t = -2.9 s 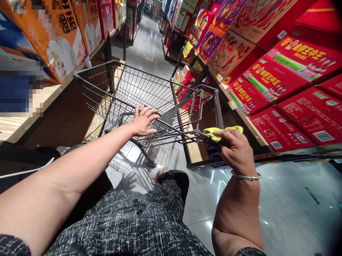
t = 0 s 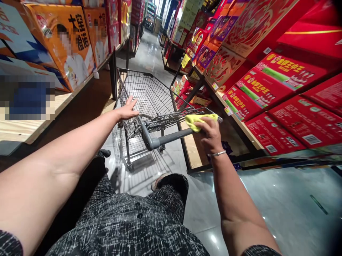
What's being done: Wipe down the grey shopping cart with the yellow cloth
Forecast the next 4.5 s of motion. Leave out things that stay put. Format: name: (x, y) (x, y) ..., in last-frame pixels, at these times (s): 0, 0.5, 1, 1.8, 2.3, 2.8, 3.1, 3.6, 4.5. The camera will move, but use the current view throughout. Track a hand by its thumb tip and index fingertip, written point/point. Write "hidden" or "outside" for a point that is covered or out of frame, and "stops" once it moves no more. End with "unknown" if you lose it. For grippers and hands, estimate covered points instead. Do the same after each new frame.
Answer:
grey wire shopping cart: (150, 114) (154, 108) (154, 111) (149, 112) (148, 112) (150, 112) (153, 112) (152, 111) (150, 113)
yellow cloth: (200, 121) (173, 132) (212, 117) (200, 119) (166, 117) (182, 117) (173, 125) (171, 120) (149, 121)
left hand: (138, 114)/(136, 98) (164, 125)/(164, 104) (162, 138)/(161, 127) (133, 116)/(137, 102) (154, 124)/(156, 112) (147, 114)/(146, 114) (147, 107)/(144, 112) (133, 109)/(134, 114) (113, 102)/(106, 81)
right hand: (200, 131)/(193, 125) (167, 147)/(163, 136) (208, 125)/(206, 119) (198, 123)/(197, 120) (165, 127)/(165, 122) (182, 127)/(180, 121) (171, 138)/(170, 131) (170, 131)/(168, 124) (154, 127)/(150, 123)

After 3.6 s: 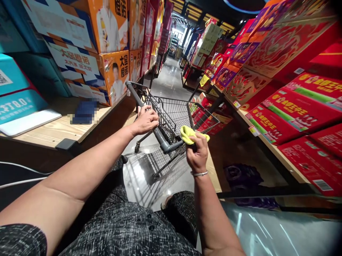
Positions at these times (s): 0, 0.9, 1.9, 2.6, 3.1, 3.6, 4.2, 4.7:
grey wire shopping cart: (172, 125) (170, 127) (170, 131) (165, 128) (163, 124) (166, 126) (166, 121) (165, 123)
yellow cloth: (190, 135) (169, 134) (154, 133) (162, 133) (153, 123) (154, 115) (173, 121) (159, 103)
left hand: (156, 123)/(156, 126) (141, 116)/(138, 99) (127, 123)/(139, 104) (135, 105)/(130, 101) (142, 103)/(132, 90) (145, 105)/(123, 92) (143, 107)/(123, 89) (143, 106)/(129, 94)
right hand: (188, 145)/(187, 139) (173, 140)/(169, 136) (158, 138)/(154, 135) (165, 137)/(163, 134) (156, 125)/(155, 124) (152, 119)/(158, 118) (172, 121)/(175, 119) (157, 109)/(155, 106)

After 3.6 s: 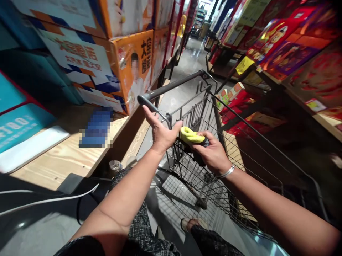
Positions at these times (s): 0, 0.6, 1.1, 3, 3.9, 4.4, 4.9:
grey wire shopping cart: (214, 160) (213, 150) (204, 145) (201, 146) (204, 151) stops
yellow cloth: (191, 136) (207, 130) (191, 108) (215, 122) (223, 146) (200, 149) (186, 165)
left hand: (176, 118)/(145, 101) (172, 119)/(145, 94) (170, 115)/(151, 99) (173, 120)/(156, 101) (178, 122)/(154, 109) (183, 127)/(157, 111) (180, 125)/(160, 109)
right hand: (189, 144)/(196, 139) (207, 131)/(209, 127) (187, 117)/(185, 112) (212, 128)/(209, 125) (220, 151)/(215, 147) (199, 157)/(197, 148) (192, 174)/(184, 167)

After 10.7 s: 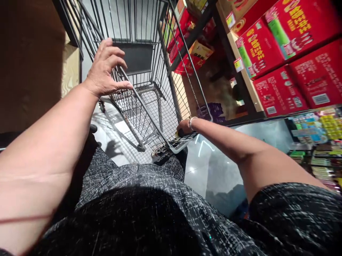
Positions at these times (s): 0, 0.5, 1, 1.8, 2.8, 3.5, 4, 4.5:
grey wire shopping cart: (150, 89) (156, 90) (156, 85) (156, 97) (165, 93) (176, 91) (188, 91) (192, 96)
yellow cloth: (179, 132) hidden hidden (162, 110) (192, 97) (134, 69) (138, 87) (116, 98)
left hand: (130, 89)/(124, 68) (129, 86)/(119, 66) (132, 91)/(122, 71) (153, 104)/(137, 87) (54, 18)/outside (90, 52)/(79, 45) (118, 73)/(123, 68) (89, 46)/(122, 58)

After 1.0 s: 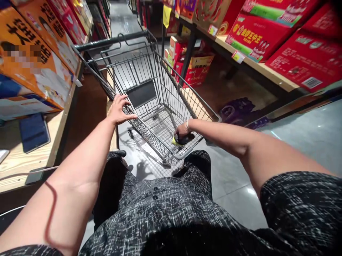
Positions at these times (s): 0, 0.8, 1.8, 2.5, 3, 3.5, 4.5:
grey wire shopping cart: (155, 107) (154, 116) (158, 111) (159, 108) (157, 106) (155, 109) (149, 112)
yellow cloth: hidden (160, 124) (188, 105) (128, 105) (122, 115) (108, 124) (135, 120)
left hand: (138, 117)/(130, 107) (152, 122)/(140, 113) (92, 97)/(82, 77) (105, 105)/(101, 104) (112, 112)/(119, 107) (94, 107)/(115, 103) (36, 112)/(97, 102)

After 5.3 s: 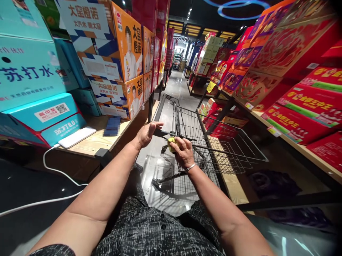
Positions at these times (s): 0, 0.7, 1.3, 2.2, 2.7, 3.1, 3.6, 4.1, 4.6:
yellow cloth: (172, 144) (176, 136) (190, 138) (168, 127) (212, 142) (177, 138) (182, 165) (188, 147) (190, 160)
left hand: (152, 123)/(164, 125) (166, 141)/(172, 128) (167, 138)/(170, 129) (153, 133)/(150, 115) (173, 142)/(180, 133) (174, 136)/(175, 135) (172, 137)/(171, 136) (183, 144)/(187, 136) (181, 144)/(181, 138)
right hand: (175, 147)/(169, 144) (176, 142)/(174, 135) (189, 143)/(188, 137) (170, 134)/(166, 125) (209, 145)/(208, 139) (178, 144)/(176, 135) (180, 172)/(174, 170) (185, 155)/(181, 153) (188, 162)/(186, 161)

